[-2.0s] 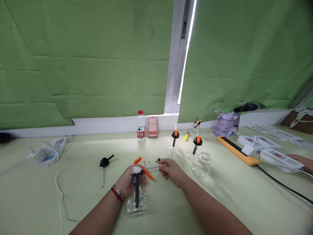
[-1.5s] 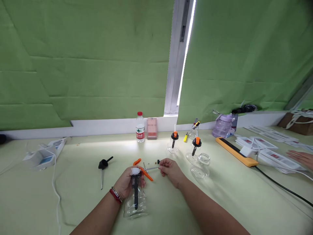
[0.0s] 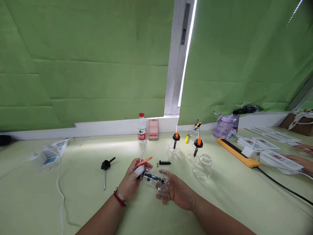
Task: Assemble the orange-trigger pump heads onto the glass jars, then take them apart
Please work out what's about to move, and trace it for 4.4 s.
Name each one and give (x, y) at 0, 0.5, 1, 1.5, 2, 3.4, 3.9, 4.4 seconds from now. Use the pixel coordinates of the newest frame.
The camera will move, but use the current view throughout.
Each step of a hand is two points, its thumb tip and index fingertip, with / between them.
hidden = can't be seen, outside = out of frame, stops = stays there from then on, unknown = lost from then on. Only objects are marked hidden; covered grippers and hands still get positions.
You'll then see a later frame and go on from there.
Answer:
clear glass jar: (157, 182) (158, 181) (159, 178) (159, 183) (161, 186) (189, 162) stops
black pump head with metal spout: (141, 174) (143, 176) (143, 174) (145, 176) (148, 180) (142, 174) (149, 173) (146, 171)
orange trigger lever: (144, 162) (146, 161) (144, 161) (147, 163) (152, 169) (144, 160) (147, 171) (149, 187)
black plastic pump cylinder: (156, 179) (158, 177) (156, 175) (157, 179) (160, 184) (153, 174) (164, 174) (158, 171)
left hand: (145, 165)/(145, 164) (146, 164)/(146, 172) (145, 165)/(143, 171) (146, 165)/(144, 172) (149, 171)/(147, 175) (142, 163)/(143, 171) (156, 181)/(153, 167) (155, 176)/(151, 172)
right hand: (170, 171)/(160, 172) (168, 190)/(163, 166) (171, 173)/(162, 166) (167, 174)/(161, 167) (163, 193)/(159, 172) (168, 181)/(159, 170) (167, 170)/(162, 177) (162, 172)/(161, 178)

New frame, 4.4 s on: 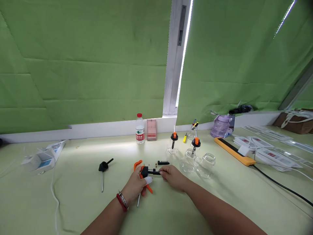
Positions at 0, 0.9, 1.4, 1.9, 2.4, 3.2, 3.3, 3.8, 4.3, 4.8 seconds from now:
left hand: (153, 177)/(150, 173) (152, 176)/(148, 179) stops
right hand: (161, 172)/(160, 179) (159, 173)/(154, 172) stops

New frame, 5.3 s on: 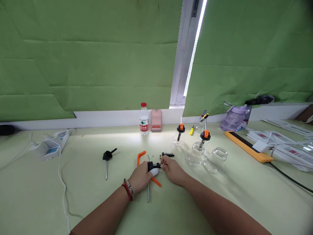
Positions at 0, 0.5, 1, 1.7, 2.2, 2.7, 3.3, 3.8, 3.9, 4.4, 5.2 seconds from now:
black pump head with metal spout: (150, 166) (150, 166) (150, 166) (148, 164) (150, 166) (151, 167) (151, 167) (155, 174) (156, 180) (156, 194) (157, 193)
orange trigger lever: (156, 181) (156, 181) (156, 181) (154, 179) (153, 184) (153, 184) (153, 184) (152, 193) (151, 198) (145, 210) (145, 211)
black plastic pump cylinder: (159, 165) (159, 165) (159, 165) (166, 161) (172, 158) (174, 156) (169, 162) (169, 159) (169, 159) (167, 161) (167, 161)
small metal piston rod: hidden hidden hidden (155, 163) hidden hidden hidden hidden hidden (163, 202) (164, 201)
left hand: (157, 169)/(151, 171) (157, 169)/(151, 170) (157, 169)/(151, 170) (156, 166)/(152, 170) (157, 171)/(152, 171) (157, 172)/(152, 170) (158, 172)/(152, 171) (160, 184)/(154, 177) (160, 192)/(154, 182) (155, 215)/(151, 198) (156, 214)/(153, 198)
right hand: (164, 165)/(161, 164) (164, 165)/(161, 164) (164, 165)/(162, 164) (169, 161)/(168, 163) (171, 157)/(170, 159) (173, 153)/(173, 157) (167, 165)/(169, 163) (168, 159)/(168, 159) (167, 159)/(166, 159) (152, 172)/(148, 170) (154, 174)/(151, 177)

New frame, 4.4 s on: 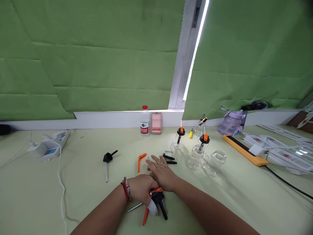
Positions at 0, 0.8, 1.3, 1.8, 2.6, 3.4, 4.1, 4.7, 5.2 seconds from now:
black pump head with metal spout: (157, 196) (158, 195) (158, 195) (158, 194) (158, 194) (157, 187) (156, 169) (156, 173) (161, 185)
orange trigger lever: (146, 213) (147, 213) (147, 213) (147, 213) (147, 213) (150, 206) (152, 186) (151, 190) (150, 200)
small metal piston rod: (164, 204) (165, 204) (165, 203) (165, 202) (166, 201) (167, 193) (163, 172) (163, 171) (160, 172)
left hand: (157, 217)/(152, 200) (158, 217)/(154, 200) (159, 217)/(154, 201) (158, 216)/(154, 200) (158, 216)/(152, 199) (159, 203)/(153, 193) (156, 178)/(157, 174) (157, 182)/(157, 179) (159, 197)/(161, 190)
right hand: (153, 174)/(149, 173) (155, 177)/(152, 179) (157, 176)/(155, 171) (168, 155)/(165, 150) (170, 161)/(163, 157) (165, 168)/(162, 154) (165, 176)/(167, 179) (162, 173)/(165, 177) (160, 172)/(164, 177)

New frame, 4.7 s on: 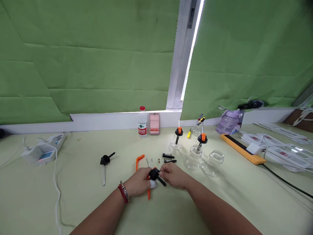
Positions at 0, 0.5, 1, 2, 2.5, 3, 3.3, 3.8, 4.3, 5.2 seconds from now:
black pump head with metal spout: (154, 174) (159, 187) (163, 204) (163, 204) (163, 203) (158, 174) (172, 154) (168, 159) (160, 165) (92, 160)
orange trigger lever: (149, 192) (148, 203) (147, 212) (147, 212) (147, 213) (152, 174) (139, 159) (136, 162) stops
small metal piston rod: (160, 173) (157, 174) (153, 169) (146, 169) (146, 164) stops
left hand: (155, 184)/(155, 180) (157, 199)/(159, 192) (158, 222)/(163, 209) (158, 221)/(162, 208) (157, 220)/(161, 208) (162, 183)/(162, 176) (142, 157)/(141, 154) (136, 161)/(135, 163) (151, 172)/(155, 161) (94, 164)/(93, 158)
right hand: (160, 175)/(163, 178) (158, 173)/(162, 179) (154, 169)/(154, 169) (149, 178)/(144, 177) (151, 176)/(143, 171) (156, 169)/(153, 167) (171, 150)/(169, 152) (166, 154)/(165, 155) (160, 165)/(158, 158) (177, 138)/(175, 130)

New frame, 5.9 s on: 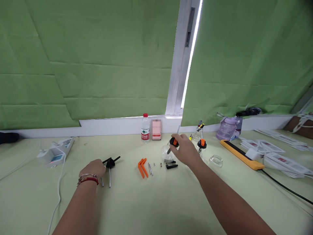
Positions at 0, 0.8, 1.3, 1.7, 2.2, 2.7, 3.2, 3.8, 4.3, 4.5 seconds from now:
pump head with orange trigger: (174, 142) (154, 183) (150, 185) (146, 184) (145, 184) (145, 184) (143, 188) (141, 183) (149, 182) (150, 187)
flared clear glass jar: (168, 154) (151, 207) (153, 217) (148, 218) (148, 217) (147, 217) (137, 219) (141, 216) (165, 187) (167, 192)
left hand: (104, 168)/(103, 168) (160, 199)/(165, 172) (154, 185)/(161, 179) (153, 181)/(157, 180) (153, 182)/(155, 179) (153, 182)/(155, 180) (152, 187)/(155, 187) (149, 180)/(152, 178) (152, 171)/(152, 171) (152, 175)/(151, 181)
right hand: (173, 146)/(171, 138) (170, 165)/(171, 168) (169, 165)/(169, 170) (163, 169)/(167, 173) (163, 169)/(165, 177) (163, 176)/(166, 175) (163, 171)/(163, 175) (167, 166)/(166, 168) (174, 175)/(166, 185) (174, 195)/(167, 180)

